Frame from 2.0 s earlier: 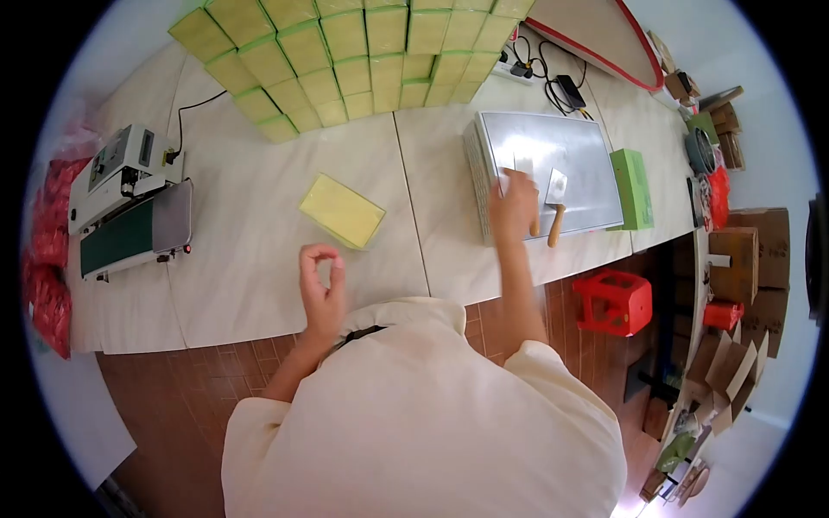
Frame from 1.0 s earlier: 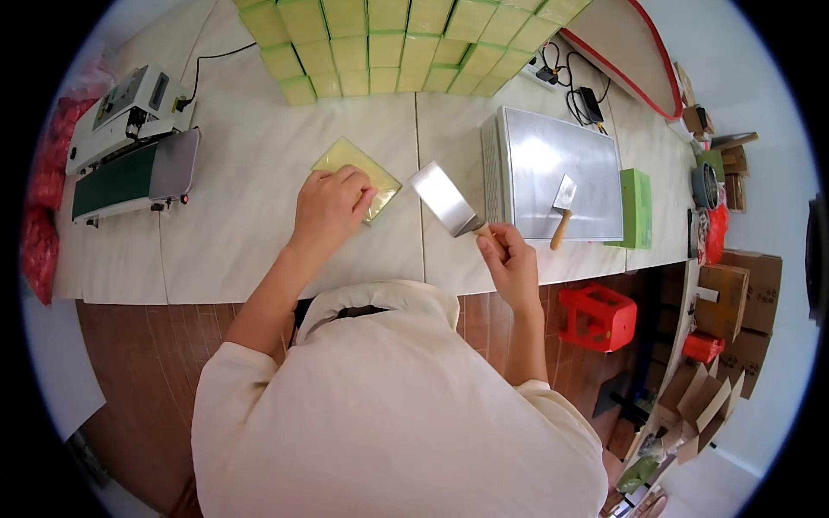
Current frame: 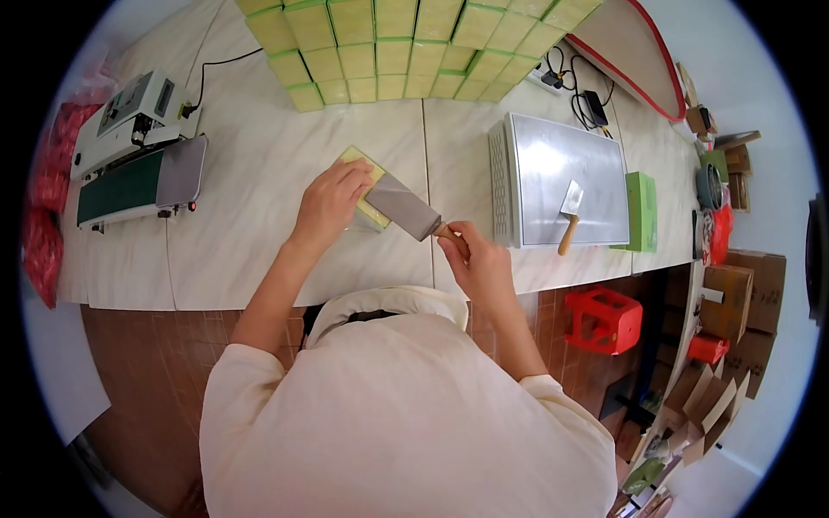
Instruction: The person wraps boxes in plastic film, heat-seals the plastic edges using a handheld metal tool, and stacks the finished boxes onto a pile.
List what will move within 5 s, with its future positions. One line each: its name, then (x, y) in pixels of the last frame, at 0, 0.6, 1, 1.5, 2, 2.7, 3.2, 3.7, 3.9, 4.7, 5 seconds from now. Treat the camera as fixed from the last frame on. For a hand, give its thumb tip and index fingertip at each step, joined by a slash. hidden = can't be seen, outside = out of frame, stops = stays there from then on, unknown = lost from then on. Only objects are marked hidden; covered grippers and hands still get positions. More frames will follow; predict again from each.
green and yellow film-wrapped box: (367, 189) (372, 191) (357, 192) (353, 196) (353, 199) (362, 196) (352, 192) (347, 195) stops
metal spatula with wooden handle: (416, 216) (452, 236) (410, 196) (372, 206) (377, 214) (364, 242) (365, 218) (360, 189) (374, 198) (411, 222) (371, 198)
left hand: (365, 184)/(364, 182) (357, 191)/(358, 186) (334, 193)/(345, 181) (343, 214)/(357, 199) (362, 196)/(364, 196) (367, 186)/(365, 182) (338, 129)/(360, 135) (302, 153)/(358, 147) stops
right hand: (444, 241)/(453, 234) (482, 258)/(486, 248) (439, 225)/(445, 212) (404, 231)/(405, 212) (410, 236)/(410, 218) (407, 257)/(409, 243) (403, 235)/(404, 222) (398, 207)/(400, 195) (411, 217)/(410, 205) (453, 246)/(452, 232) (404, 213)/(414, 210)

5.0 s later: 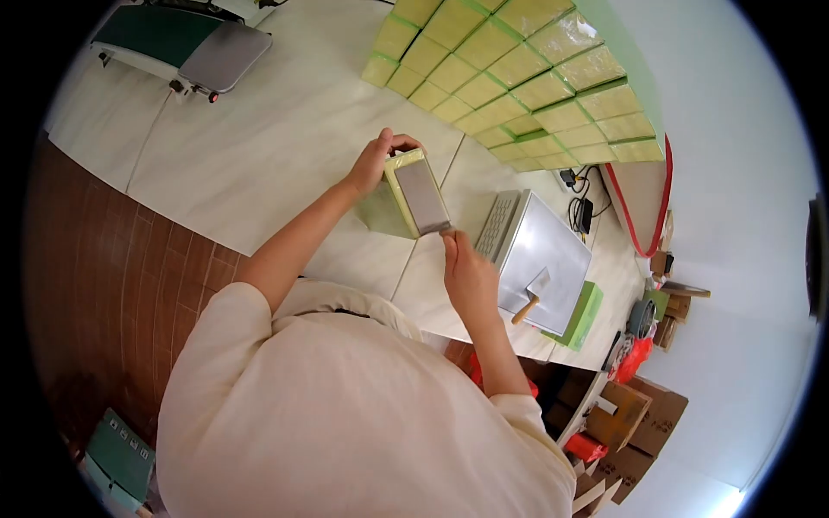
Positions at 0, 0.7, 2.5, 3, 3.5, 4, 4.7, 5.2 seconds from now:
green and yellow film-wrapped box: (405, 196) (411, 195) (410, 198) (366, 184) (407, 193) (435, 206) (441, 216) (445, 211)
metal spatula with wooden handle: (427, 210) (426, 210) (528, 264) stops
left hand: (389, 126)/(421, 155) (387, 126)/(419, 153) (359, 216)/(350, 201) (309, 162)/(341, 169) (368, 167)/(379, 152) (414, 208)/(424, 189) (434, 217)/(441, 209) (420, 210)/(441, 188)
right hand: (448, 239)/(451, 239) (441, 238)/(450, 246) (388, 188)/(424, 147) (393, 261)/(433, 224) (391, 226)/(436, 198) (444, 222)/(448, 202) (481, 233)/(486, 228) (430, 249)/(451, 239)

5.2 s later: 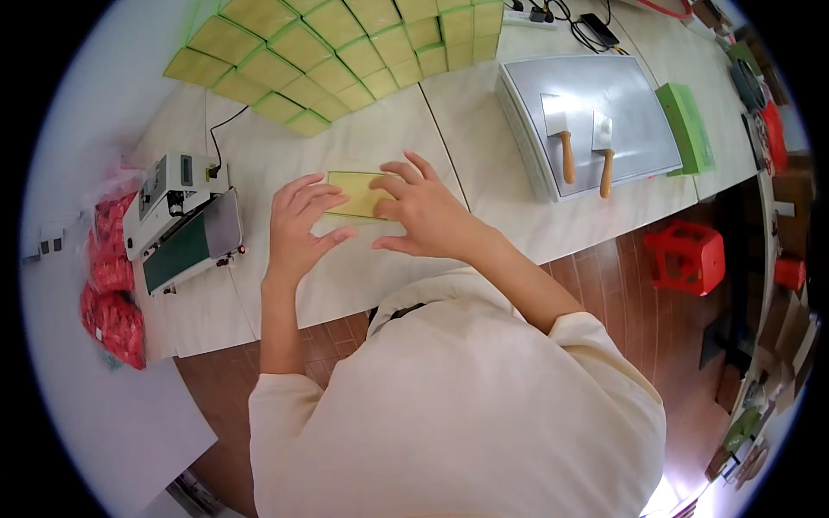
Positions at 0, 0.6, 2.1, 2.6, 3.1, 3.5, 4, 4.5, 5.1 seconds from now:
green and yellow film-wrapped box: (359, 196) (374, 197) (385, 196) (367, 192) (363, 190) (364, 192) (371, 192) (368, 192) (362, 194)
metal spatula with wooden handle: (604, 146) (604, 146) (456, 210) (423, 206) (395, 207) (414, 212) (384, 225) (371, 200) (367, 187)
left hand: (342, 214)/(332, 190) (341, 182)/(338, 168) (371, 179)/(366, 182) (378, 205)/(371, 195) (363, 209)/(356, 206) (360, 203)/(354, 201) (363, 191)/(359, 186) (361, 177)/(357, 161) (365, 164)/(358, 161)
right hand: (378, 231)/(384, 208) (558, 137)/(562, 137) (483, 220)/(491, 207) (451, 213)/(465, 212) (432, 219)/(438, 211) (465, 228)/(469, 211) (449, 235)/(451, 221) (442, 211)/(446, 199) (440, 207)/(444, 195)

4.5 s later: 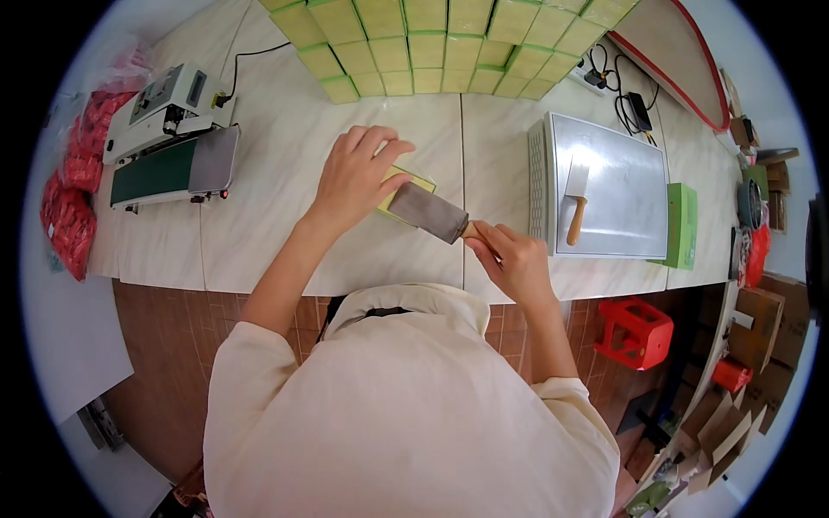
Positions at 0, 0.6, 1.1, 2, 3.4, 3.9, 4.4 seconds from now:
green and yellow film-wrapped box: (403, 193) (394, 192) (388, 194) (387, 187) stops
metal spatula with wooden handle: (576, 194) (576, 194) (576, 194) (576, 194) (576, 194) (494, 198) (453, 232)
metal spatula with wooden handle: (440, 218) (442, 212) (440, 199) (602, 198) (604, 220) stops
left hand: (402, 175)/(406, 158) (411, 163)/(404, 157) (408, 169)/(408, 157) (363, 209)/(349, 145) (393, 194)/(386, 198) (403, 201)/(395, 199) (384, 190)/(379, 185)
right hand: (470, 239)/(478, 229) (469, 234)/(476, 224) (469, 218)/(476, 210) (604, 220)/(601, 223) (573, 216)/(585, 217) (529, 226)/(532, 218) (488, 255)/(492, 241)

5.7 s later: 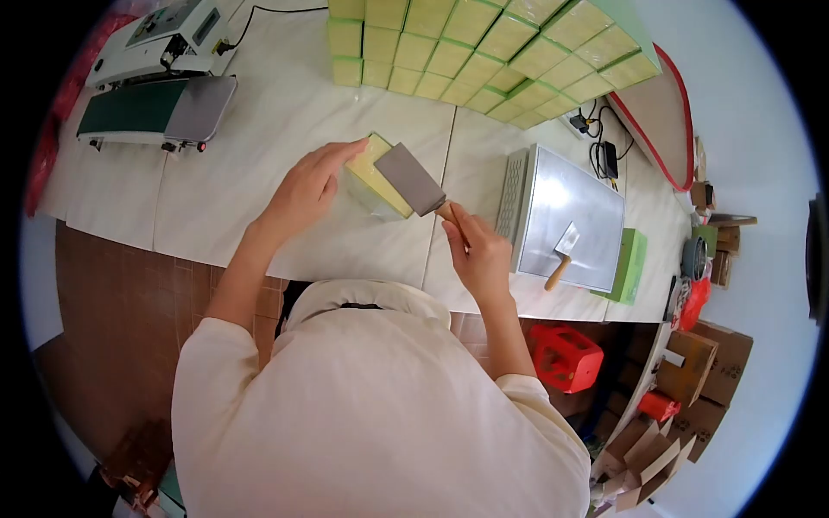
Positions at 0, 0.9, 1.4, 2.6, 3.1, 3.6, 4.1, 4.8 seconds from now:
metal spatula with wooden handle: (420, 190) (448, 230) (387, 212) (431, 233) (398, 197) (393, 194) (415, 190) (556, 229)
left hand: (335, 179)/(363, 145) (389, 177)/(382, 173) (388, 165)/(388, 154) (341, 127)/(384, 140) (333, 127)/(381, 139) (338, 127)/(382, 141) (335, 129)/(375, 132) (372, 172)/(366, 153)
right hand: (447, 223)/(452, 206) (477, 258)/(479, 249) (422, 234)/(425, 225) (462, 265)/(461, 252) (428, 222)/(433, 217) (419, 221)/(429, 222) (450, 218)/(458, 226) (517, 227)/(544, 216)

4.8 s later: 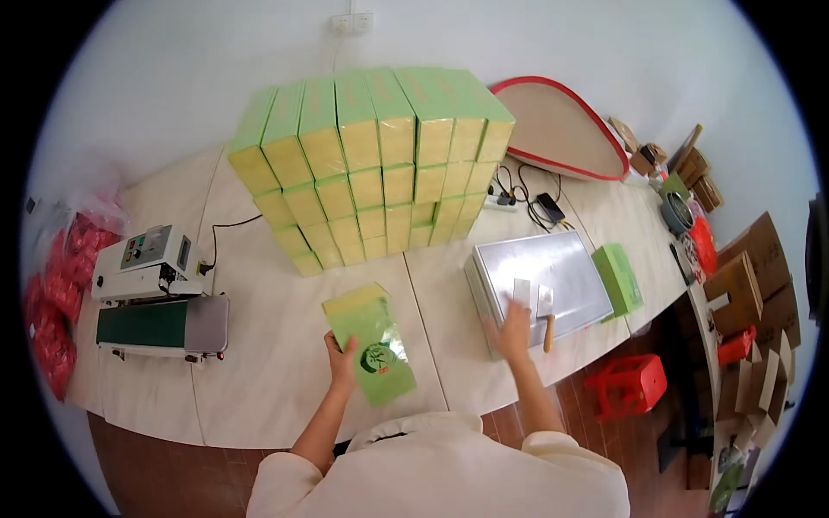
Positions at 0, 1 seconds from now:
green and yellow film-wrapped box: (369, 344) (409, 66)
left hand: (356, 338)/(346, 325) (326, 376)/(333, 369)
right hand: (486, 322)/(503, 300) (410, 59)/(425, 40)

